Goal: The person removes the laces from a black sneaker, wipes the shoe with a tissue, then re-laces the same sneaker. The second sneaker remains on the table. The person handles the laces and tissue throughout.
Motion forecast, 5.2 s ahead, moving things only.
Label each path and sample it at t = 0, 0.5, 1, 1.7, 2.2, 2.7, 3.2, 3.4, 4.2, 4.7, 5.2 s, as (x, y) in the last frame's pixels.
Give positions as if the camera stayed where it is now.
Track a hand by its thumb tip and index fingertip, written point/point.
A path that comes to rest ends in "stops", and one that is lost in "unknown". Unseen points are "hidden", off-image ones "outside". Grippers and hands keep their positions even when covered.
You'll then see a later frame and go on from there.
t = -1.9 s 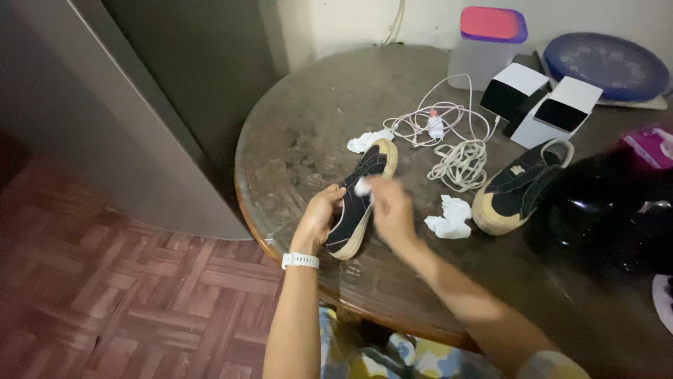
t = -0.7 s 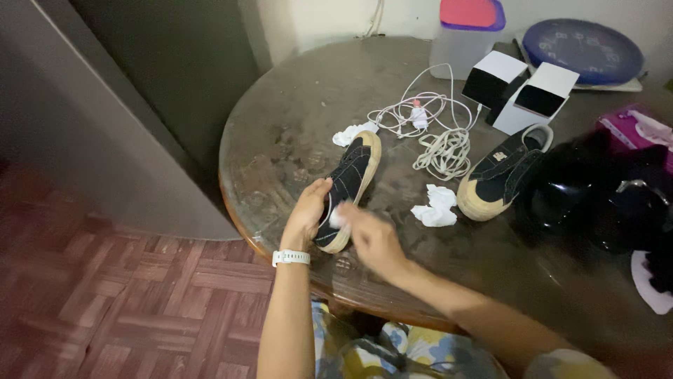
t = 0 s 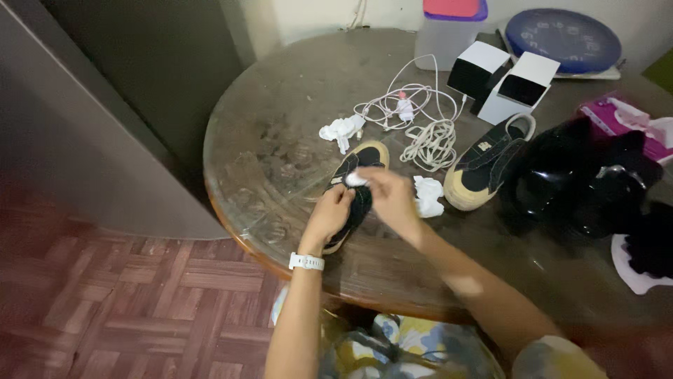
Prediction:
black sneaker with cream sole: (355, 196) (333, 202) (339, 201) (339, 199) (339, 199) (340, 199) (340, 200) (339, 201) (339, 197) (342, 214) (334, 212)
crumpled white tissue: (355, 179) (385, 174) (375, 211) (390, 208) (394, 226) (371, 217) (369, 233) (351, 212) (369, 227) (357, 205) (349, 177)
left hand: (351, 191)/(347, 197) (322, 204)/(316, 202) (325, 183)/(324, 158) (329, 190)/(331, 170) (328, 190)/(330, 168) (329, 190)/(330, 169) (330, 191)/(330, 170) (330, 191)/(331, 169) (330, 189)/(330, 169) (329, 194)/(331, 163) (326, 187)/(325, 190)
right hand: (373, 184)/(359, 175) (398, 180)/(382, 165) (389, 211)/(370, 203) (409, 208)/(384, 206) (410, 220)/(389, 223) (385, 215)/(364, 217) (385, 233)/(371, 233) (367, 215)/(353, 214) (389, 252)/(366, 252) (367, 218)/(354, 203) (357, 186)/(346, 169)

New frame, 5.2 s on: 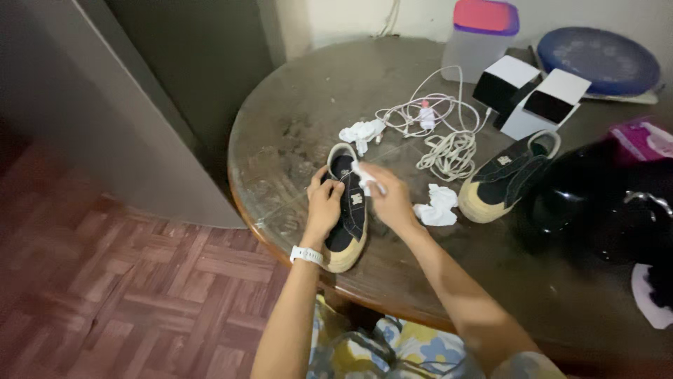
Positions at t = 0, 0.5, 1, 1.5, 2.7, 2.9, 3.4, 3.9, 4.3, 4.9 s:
crumpled white tissue: (364, 177) (376, 195) (383, 202) (384, 169) (376, 190) (356, 186) (375, 180) (383, 191) (366, 204) (380, 163)
right hand: (371, 187)/(361, 169) (389, 199)/(374, 190) (394, 201)/(379, 197) (390, 177)/(380, 163) (388, 194)/(371, 182) (362, 206)/(350, 188) (385, 188)/(378, 172) (395, 198)/(389, 186) (372, 214)/(365, 201) (379, 184)/(376, 168)

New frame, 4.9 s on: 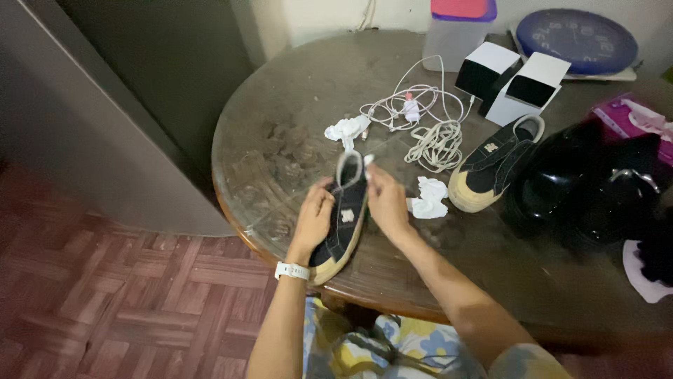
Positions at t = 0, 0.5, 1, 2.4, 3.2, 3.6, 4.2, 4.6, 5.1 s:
black sneaker with cream sole: (341, 219) (336, 209) (337, 211) (355, 215) stops
crumpled white tissue: (369, 161) (364, 157) (386, 222) hidden (373, 174) (368, 219) (353, 186) (360, 231) (359, 228)
left hand: (326, 196)/(328, 199) (322, 188)/(324, 191) (327, 188)/(329, 191) (353, 203)/(356, 192) (329, 188)/(341, 186) (326, 193)/(332, 188) (326, 193)/(337, 185) (323, 191)/(336, 190) (323, 193)/(333, 193)
right hand: (370, 182)/(366, 166) (373, 163)/(369, 147) (390, 203)/(382, 209) (377, 197)/(376, 199) (383, 178)/(379, 166) (382, 210)/(370, 206) (370, 194)/(355, 186) (376, 224)/(360, 222) (378, 237)/(361, 232)

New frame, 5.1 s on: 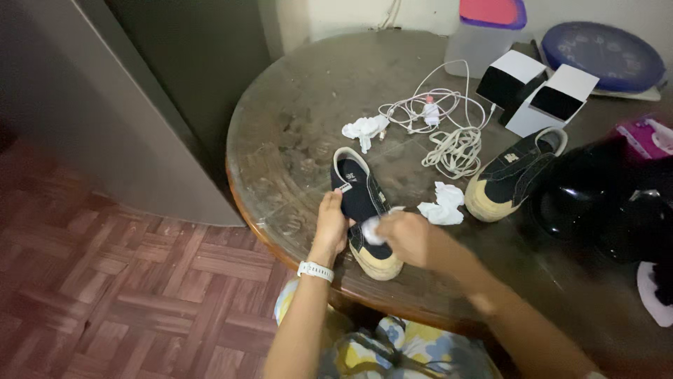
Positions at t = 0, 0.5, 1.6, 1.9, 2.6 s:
crumpled white tissue: (374, 228) (374, 221) (396, 205) (401, 201) (385, 224)
left hand: (338, 191)/(347, 192) (339, 188)/(347, 194) (366, 197)/(369, 193) (357, 193)/(364, 190) (354, 190)/(358, 188)
right hand: (393, 239)/(376, 233) (389, 238)/(374, 230) (391, 197)/(392, 203) (387, 199)/(389, 206) (403, 234)/(387, 225)

